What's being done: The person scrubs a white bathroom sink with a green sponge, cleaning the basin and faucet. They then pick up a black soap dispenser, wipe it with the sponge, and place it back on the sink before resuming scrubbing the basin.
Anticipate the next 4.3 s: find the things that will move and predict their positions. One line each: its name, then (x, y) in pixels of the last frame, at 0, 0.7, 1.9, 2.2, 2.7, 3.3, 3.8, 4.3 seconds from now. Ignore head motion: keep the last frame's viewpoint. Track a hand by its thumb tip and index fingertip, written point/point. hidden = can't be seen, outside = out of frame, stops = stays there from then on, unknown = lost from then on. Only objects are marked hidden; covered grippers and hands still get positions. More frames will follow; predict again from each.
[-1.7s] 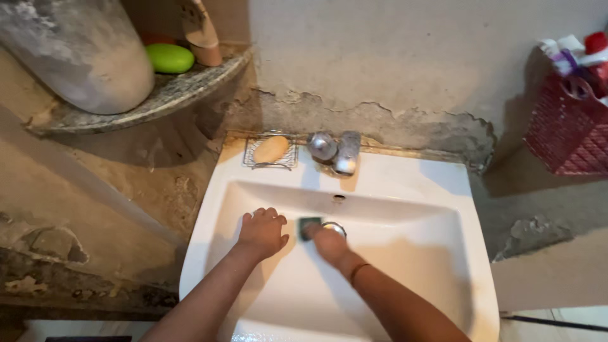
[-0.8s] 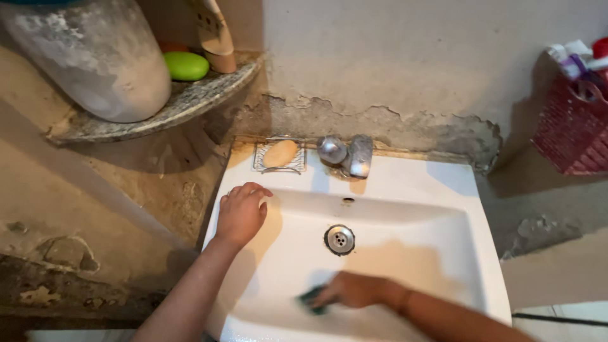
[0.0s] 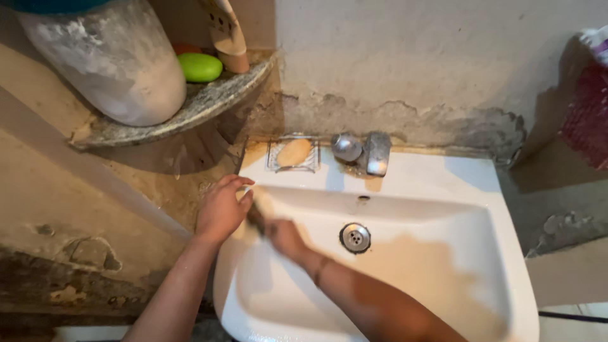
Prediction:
green scouring sponge: (256, 218) (395, 296) (417, 242) (390, 248) (387, 170) (431, 164) (517, 315) (415, 146)
left hand: (249, 194)/(250, 185) (315, 223)/(316, 215) (310, 230)/(308, 221) (320, 228)/(318, 218) (333, 231)/(333, 221) (327, 180)/(328, 157) (346, 170)/(347, 132) (352, 174)/(345, 146)
right hand: (267, 228)/(263, 234) (402, 300)/(399, 305) (401, 261)/(400, 263) (404, 257)/(380, 250) (395, 187)/(384, 174) (435, 175)/(420, 164) (532, 336)/(505, 308) (451, 159)/(423, 139)

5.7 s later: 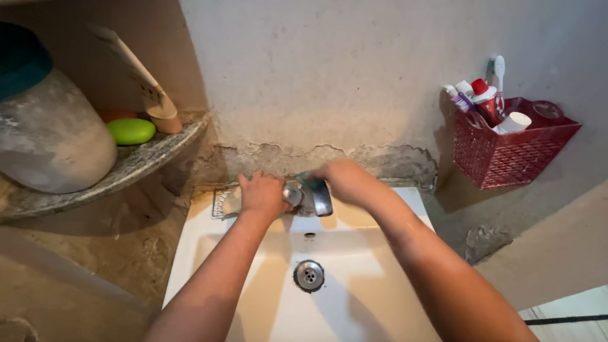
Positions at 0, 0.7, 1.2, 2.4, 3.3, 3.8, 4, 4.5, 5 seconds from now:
green scouring sponge: (307, 179) (301, 194) (298, 203) (321, 218) (339, 196) (386, 213) (352, 176) (318, 178) (319, 199)
left hand: (288, 209)/(280, 185) (286, 209)/(281, 185) (285, 210)/(282, 183) (284, 210)/(278, 187) (284, 209)/(280, 185) (287, 210)/(284, 181) (288, 210)/(284, 178) (288, 213)/(282, 183) (282, 224)/(280, 179)
right hand: (331, 182)/(310, 178) (324, 216)/(318, 204) (312, 234)/(300, 205) (330, 225)/(324, 218) (338, 204)/(334, 199) (385, 215)/(377, 210) (365, 190)/(345, 170) (322, 181)/(313, 183) (333, 217)/(307, 193)

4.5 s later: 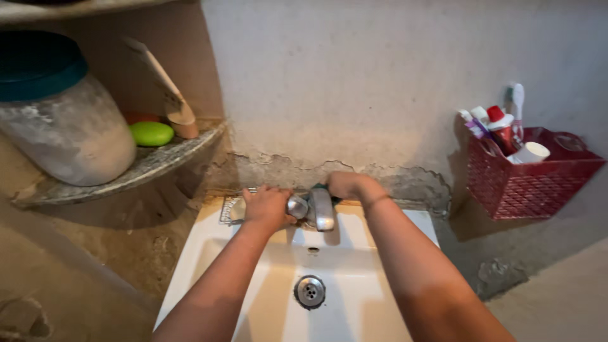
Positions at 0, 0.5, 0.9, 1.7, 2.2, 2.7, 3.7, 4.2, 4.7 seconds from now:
green scouring sponge: (326, 191) (322, 212) (283, 211) (286, 208) (305, 229) (368, 226) (415, 216) (371, 213) (354, 207)
left hand: (293, 223)/(290, 193) (286, 233)/(288, 189) (227, 199)/(227, 178) (234, 205)/(232, 183) (242, 209)/(240, 186) (280, 222)/(279, 202) (296, 213)/(291, 194) stops
right hand: (330, 194)/(320, 195) (335, 231)/(311, 205) (289, 234)/(273, 210) (291, 233)/(286, 205) (315, 237)/(309, 220) (368, 230)/(364, 224) (412, 224)/(411, 218) (371, 218)/(366, 209) (359, 215)/(350, 207)

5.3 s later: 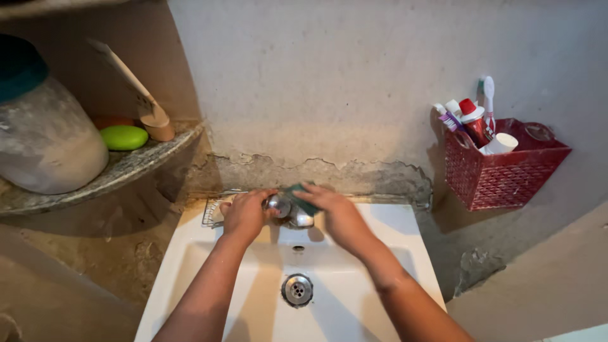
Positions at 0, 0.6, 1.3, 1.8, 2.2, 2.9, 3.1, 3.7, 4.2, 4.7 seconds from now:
green scouring sponge: (303, 199) (300, 210) (311, 229) (305, 228) (310, 224) (286, 276) (258, 207) (279, 206) (275, 207) (284, 196)
left hand: (277, 214)/(275, 191) (276, 215)/(275, 193) (280, 213)/(276, 192) (280, 214)/(275, 192) (280, 213)/(274, 191) (273, 262)/(282, 259) (250, 223)/(255, 204) (274, 219)/(281, 209) (279, 234)/(286, 224) (280, 198)/(277, 200)
right hand: (331, 203)/(305, 188) (331, 228)/(295, 213) (315, 234)/(311, 209) (306, 232)/(305, 208) (303, 235)/(303, 218) (304, 278)/(295, 260) (313, 195)/(316, 186) (295, 188)/(300, 181) stops

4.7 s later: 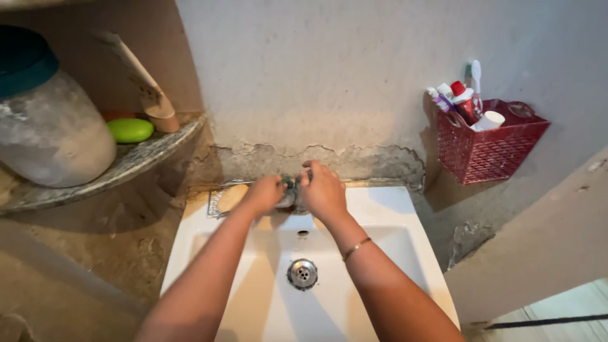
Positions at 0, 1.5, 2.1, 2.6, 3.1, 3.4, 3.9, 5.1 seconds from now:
green scouring sponge: (287, 183) (266, 183) (278, 206) (275, 186) (275, 185) (278, 182) (290, 210) (322, 212)
left hand: (283, 184)/(280, 187) (269, 184)/(264, 193) (265, 201)/(268, 196) (282, 200)/(286, 183) (277, 203)/(283, 184) (280, 196)/(287, 180) (283, 221)/(286, 209) (289, 195)/(279, 181)
right hand: (302, 175)/(305, 166) (306, 172)/(310, 164) (305, 171)/(310, 164) (305, 173)/(311, 166) (304, 172)/(310, 166) (304, 173)/(310, 165) (314, 169)/(315, 165) (349, 229)/(315, 208)

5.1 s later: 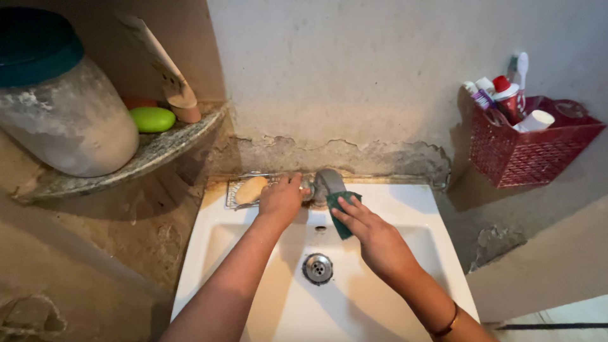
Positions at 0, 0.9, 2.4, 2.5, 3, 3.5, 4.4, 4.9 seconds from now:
green scouring sponge: (344, 212) (335, 215) (397, 204) (418, 201) (427, 203) (342, 233) (325, 311) (293, 273)
left hand: (307, 190)/(297, 175) (307, 187)/(299, 172) (308, 188)/(299, 170) (310, 188)/(301, 170) (309, 189)/(301, 171) (310, 189)/(301, 171) (311, 189)/(301, 170) (254, 244)/(251, 232)
right hand: (372, 231)/(336, 207) (341, 222)/(333, 213) (401, 216)/(393, 204) (413, 209)/(406, 197) (420, 207)/(416, 202) (354, 248)/(342, 237) (340, 278)/(331, 273) (312, 279)/(301, 275)

